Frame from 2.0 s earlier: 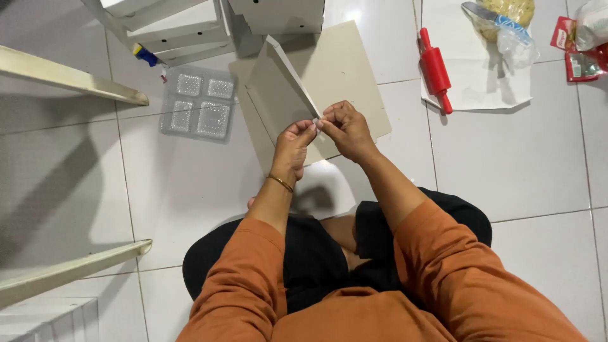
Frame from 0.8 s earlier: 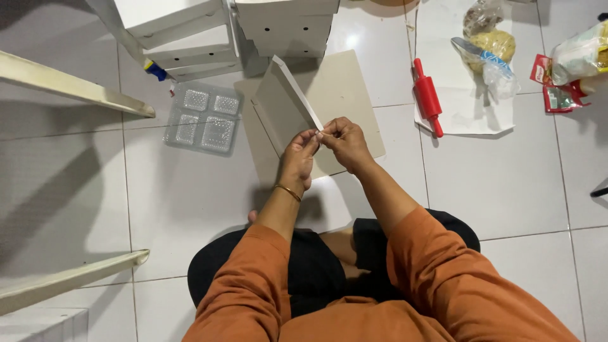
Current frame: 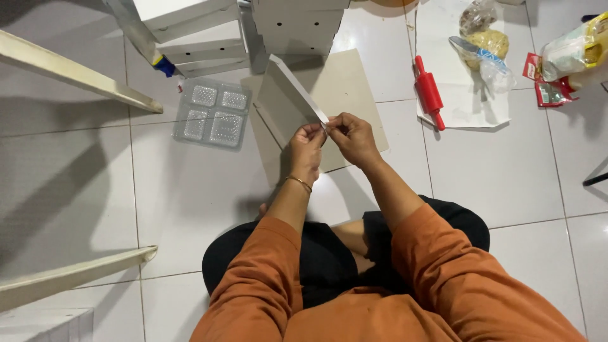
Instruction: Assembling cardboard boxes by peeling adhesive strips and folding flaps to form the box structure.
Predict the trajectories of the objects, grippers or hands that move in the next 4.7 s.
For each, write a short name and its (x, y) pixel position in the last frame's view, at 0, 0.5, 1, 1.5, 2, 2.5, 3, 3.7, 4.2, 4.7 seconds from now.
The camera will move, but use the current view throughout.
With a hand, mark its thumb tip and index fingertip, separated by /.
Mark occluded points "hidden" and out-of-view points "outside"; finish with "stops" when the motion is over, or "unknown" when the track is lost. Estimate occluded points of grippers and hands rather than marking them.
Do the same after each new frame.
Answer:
partly folded white and gray cardboard box blank: (287, 106) (284, 109) (279, 111) (279, 108) (301, 100) (316, 94) (314, 118) (317, 123) (313, 122) (310, 122)
left hand: (326, 127)/(322, 125) (325, 126)/(322, 121) (322, 125)/(318, 119) (317, 122)/(317, 117) (337, 134)/(334, 136) (321, 120)/(324, 113) (309, 110)/(312, 112) (310, 112)/(308, 116) (310, 114)/(307, 119) (306, 113)/(299, 113)
right hand: (329, 130)/(328, 126) (331, 130)/(327, 126) (330, 129)/(325, 125) (327, 130)/(323, 123) (332, 123)/(344, 103) (341, 98)/(343, 90) (321, 122)/(323, 116) (323, 115)/(327, 112) (321, 109)/(323, 112) (317, 111)/(318, 113)

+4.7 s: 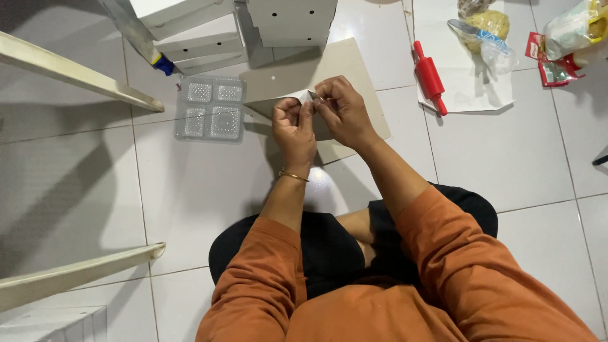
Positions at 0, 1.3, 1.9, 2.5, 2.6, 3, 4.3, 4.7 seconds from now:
partly folded white and gray cardboard box blank: (310, 112) (310, 115) (304, 106) (303, 101) (303, 100) (303, 99) (306, 104) (301, 102)
left hand: (305, 102)/(298, 103) (303, 106)/(305, 115) (304, 106)/(308, 111) (305, 106)/(307, 111) (306, 107)/(308, 113) (307, 109)/(309, 113) (306, 110)/(306, 118) (300, 104)/(304, 104)
right hand: (316, 100)/(318, 101) (312, 113)/(311, 106) (311, 111)/(311, 108) (312, 114)/(315, 112) (311, 116)/(314, 112) (312, 116)/(315, 114) (312, 100)/(315, 101) (309, 99)/(313, 101)

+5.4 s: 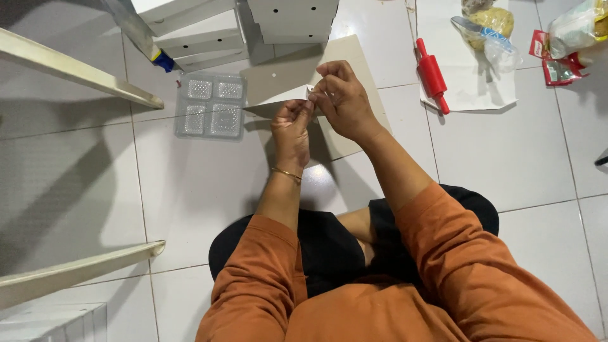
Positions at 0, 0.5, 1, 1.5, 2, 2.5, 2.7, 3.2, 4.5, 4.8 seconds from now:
partly folded white and gray cardboard box blank: (304, 106) (304, 109) (305, 105) (300, 104) (296, 101) (306, 118) (305, 116) (307, 107) (283, 91) (272, 82)
left hand: (310, 103)/(307, 103) (311, 102)/(308, 104) (313, 103)/(315, 103) (311, 99)/(314, 98) (314, 96)/(317, 104) (307, 93)/(307, 87) (310, 93)/(306, 87) (316, 96)/(319, 96) (314, 94)/(317, 103) (315, 94)/(321, 102)
right hand: (314, 92)/(318, 95) (314, 94)/(319, 97) (318, 100)/(324, 101) (319, 97)/(320, 97) (318, 101)/(329, 98) (322, 97)/(321, 95) (325, 94)/(321, 91) (323, 93)/(318, 92) (336, 104)/(331, 95) (340, 104)/(335, 101)

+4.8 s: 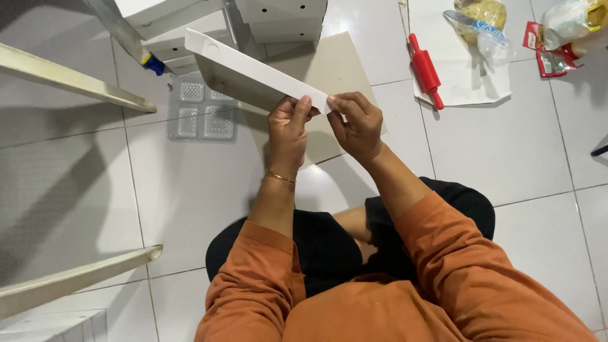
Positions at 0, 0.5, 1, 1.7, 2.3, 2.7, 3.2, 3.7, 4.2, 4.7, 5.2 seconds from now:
partly folded white and gray cardboard box blank: (263, 84) (268, 83) (270, 90) (288, 101) (283, 110) (280, 111) (277, 110) (279, 109) (275, 106) (274, 80) (270, 66)
left hand: (307, 94)/(313, 103) (312, 96)/(316, 107) (310, 98)/(314, 106) (333, 130)/(329, 107) (325, 135)/(324, 124) (321, 132)/(316, 124) (322, 135)/(314, 128) (324, 134)/(315, 126) (321, 125)/(315, 120) (325, 109)/(320, 101) (323, 101)/(319, 92)
right hand: (333, 104)/(327, 101) (330, 102)/(325, 108) (323, 106)/(326, 110) (334, 108)/(337, 113) (332, 124)/(331, 129) (326, 125)/(328, 130) (324, 130)/(325, 130) (325, 128)/(325, 129) (323, 119)/(324, 118) (325, 106)/(328, 106) (332, 98)/(331, 97)

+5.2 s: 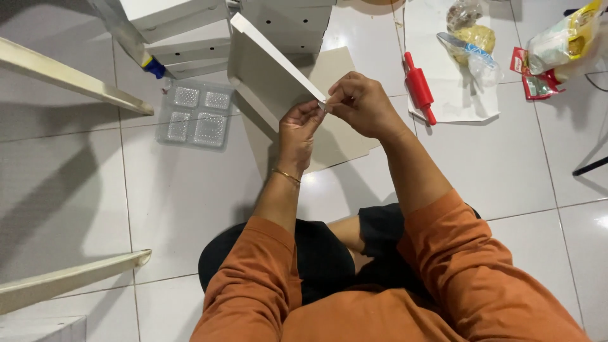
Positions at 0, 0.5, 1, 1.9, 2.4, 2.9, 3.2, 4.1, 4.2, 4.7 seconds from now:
partly folded white and gray cardboard box blank: (273, 74) (274, 75) (304, 74) (319, 73) (316, 99) (320, 120) (316, 118) (308, 117) (306, 117) (301, 112)
left hand: (323, 110)/(319, 102) (314, 101)/(319, 98) (333, 120)/(327, 111) (344, 130)/(337, 120) (298, 97)/(308, 92) (307, 100)/(309, 101) (305, 105)/(300, 102) (312, 105)/(316, 105) stops
right hand: (331, 107)/(331, 106) (321, 107)/(323, 108) (329, 100)/(335, 91) (312, 112)/(341, 57) (337, 96)/(326, 83) (325, 102)/(326, 101) (322, 103)/(324, 105) (319, 95)/(319, 96) stops

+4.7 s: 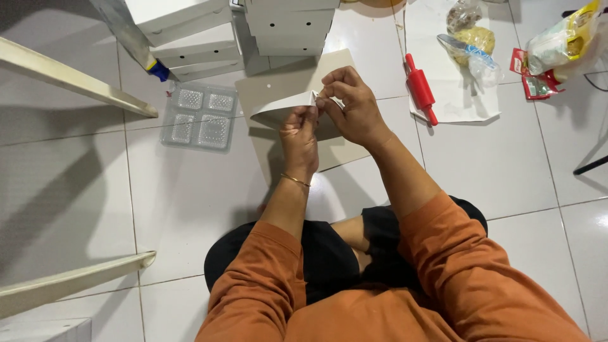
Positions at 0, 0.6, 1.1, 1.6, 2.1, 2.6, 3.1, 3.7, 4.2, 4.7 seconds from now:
partly folded white and gray cardboard box blank: (306, 114) (299, 102) (293, 114) (292, 115) (309, 105) (311, 101) (310, 100) (317, 95) (317, 87) (308, 128)
right hand: (321, 99)/(323, 101) (319, 108)/(318, 107) (320, 112)/(321, 110) (323, 117)/(327, 112) (323, 107)/(325, 106) (321, 114)/(319, 115) (322, 114)/(327, 123) (322, 113)/(332, 128) (332, 111)/(338, 115) (327, 112)/(325, 109)

